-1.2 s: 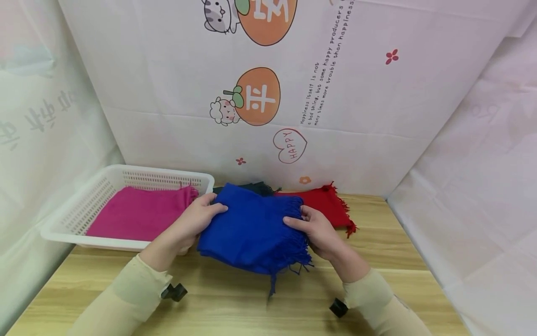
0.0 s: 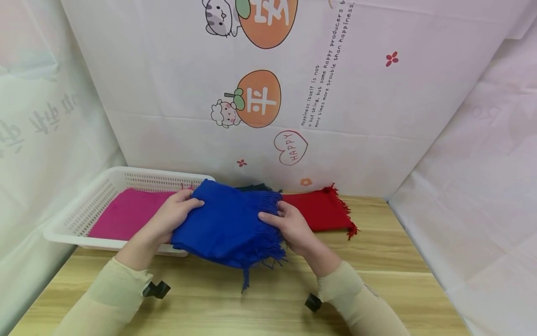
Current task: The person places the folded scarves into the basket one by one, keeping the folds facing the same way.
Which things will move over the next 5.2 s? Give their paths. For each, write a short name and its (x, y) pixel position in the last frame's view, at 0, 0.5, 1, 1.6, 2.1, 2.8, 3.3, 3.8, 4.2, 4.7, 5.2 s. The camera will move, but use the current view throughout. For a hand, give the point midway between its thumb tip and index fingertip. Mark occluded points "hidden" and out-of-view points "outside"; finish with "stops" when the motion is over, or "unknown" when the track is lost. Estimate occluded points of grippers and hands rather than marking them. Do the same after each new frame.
folded blue scarf: (227, 224) (216, 220) (206, 217) (194, 213) (181, 209) (164, 206) (154, 204) (146, 204) (141, 205) (139, 205) (136, 207)
left hand: (209, 200) (199, 195) (190, 192) (177, 187) (167, 186) (149, 182) (138, 180) (126, 180) (120, 183) (118, 185) (116, 188)
right hand: (271, 208) (264, 205) (254, 202) (242, 197) (230, 194) (214, 191) (203, 189) (192, 189) (186, 190) (182, 191) (179, 192)

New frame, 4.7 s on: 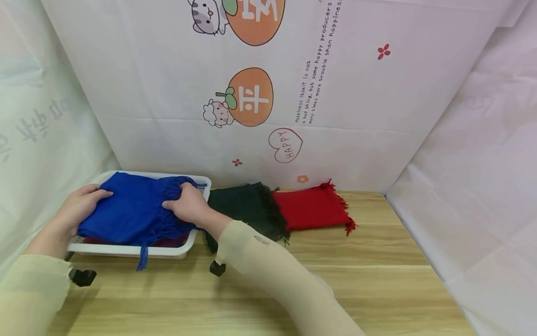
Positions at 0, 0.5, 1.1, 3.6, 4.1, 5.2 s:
left hand: (112, 189) (110, 192) (111, 193) (111, 210) (115, 205) (169, 199)
right hand: (177, 193) (173, 194) (173, 194) (178, 209) (182, 209) (215, 210)

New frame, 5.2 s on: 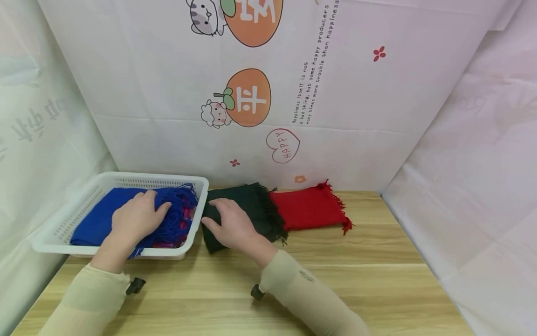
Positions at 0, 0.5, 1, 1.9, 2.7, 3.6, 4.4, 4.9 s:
left hand: (167, 200) (185, 198) (203, 200) (230, 200) (253, 199) (275, 206) (290, 206) (294, 206)
right hand: (213, 210) (236, 205) (256, 203) (284, 199) (310, 199) (333, 197) (340, 195) (340, 195)

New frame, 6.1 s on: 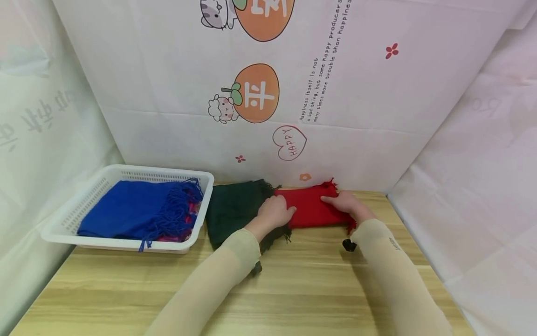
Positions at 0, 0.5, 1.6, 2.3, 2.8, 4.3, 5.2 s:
left hand: (295, 211) (295, 210) (292, 209) (291, 208) (292, 210) (300, 206) (305, 202)

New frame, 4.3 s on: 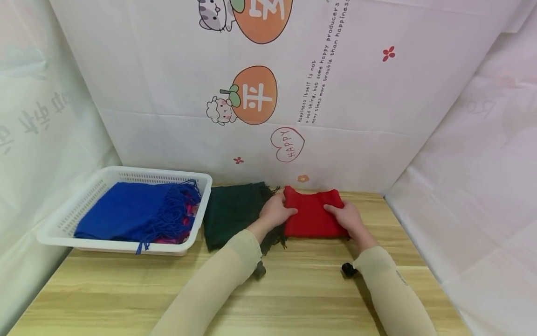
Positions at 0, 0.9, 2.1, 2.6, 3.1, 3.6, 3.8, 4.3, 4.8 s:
folded red scarf: (314, 214) (318, 213) (311, 212) (305, 213) (299, 213) (293, 215) (290, 215) (281, 214) (275, 214)
left hand: (298, 207) (304, 203) (294, 201) (288, 202) (281, 201) (273, 202) (269, 201) (262, 198) (255, 196)
right hand: (335, 205) (339, 201) (333, 202) (328, 203) (323, 203) (317, 203) (314, 204) (307, 204) (301, 203)

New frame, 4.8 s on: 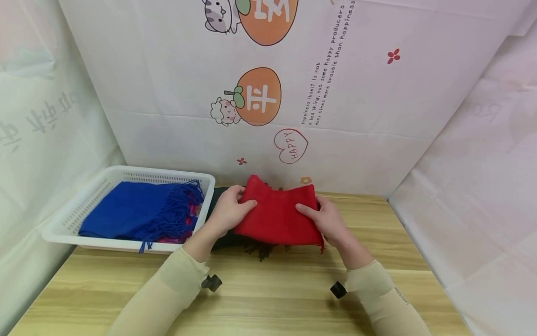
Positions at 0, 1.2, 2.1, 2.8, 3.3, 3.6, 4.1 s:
folded red scarf: (278, 216) (257, 215) (238, 214) (224, 214) (212, 213) (204, 213) (192, 211)
left hand: (258, 197) (235, 195) (217, 192) (203, 191) (191, 190) (184, 189) (171, 187)
right hand: (304, 204) (284, 204) (268, 204) (256, 205) (246, 205) (240, 204) (229, 204)

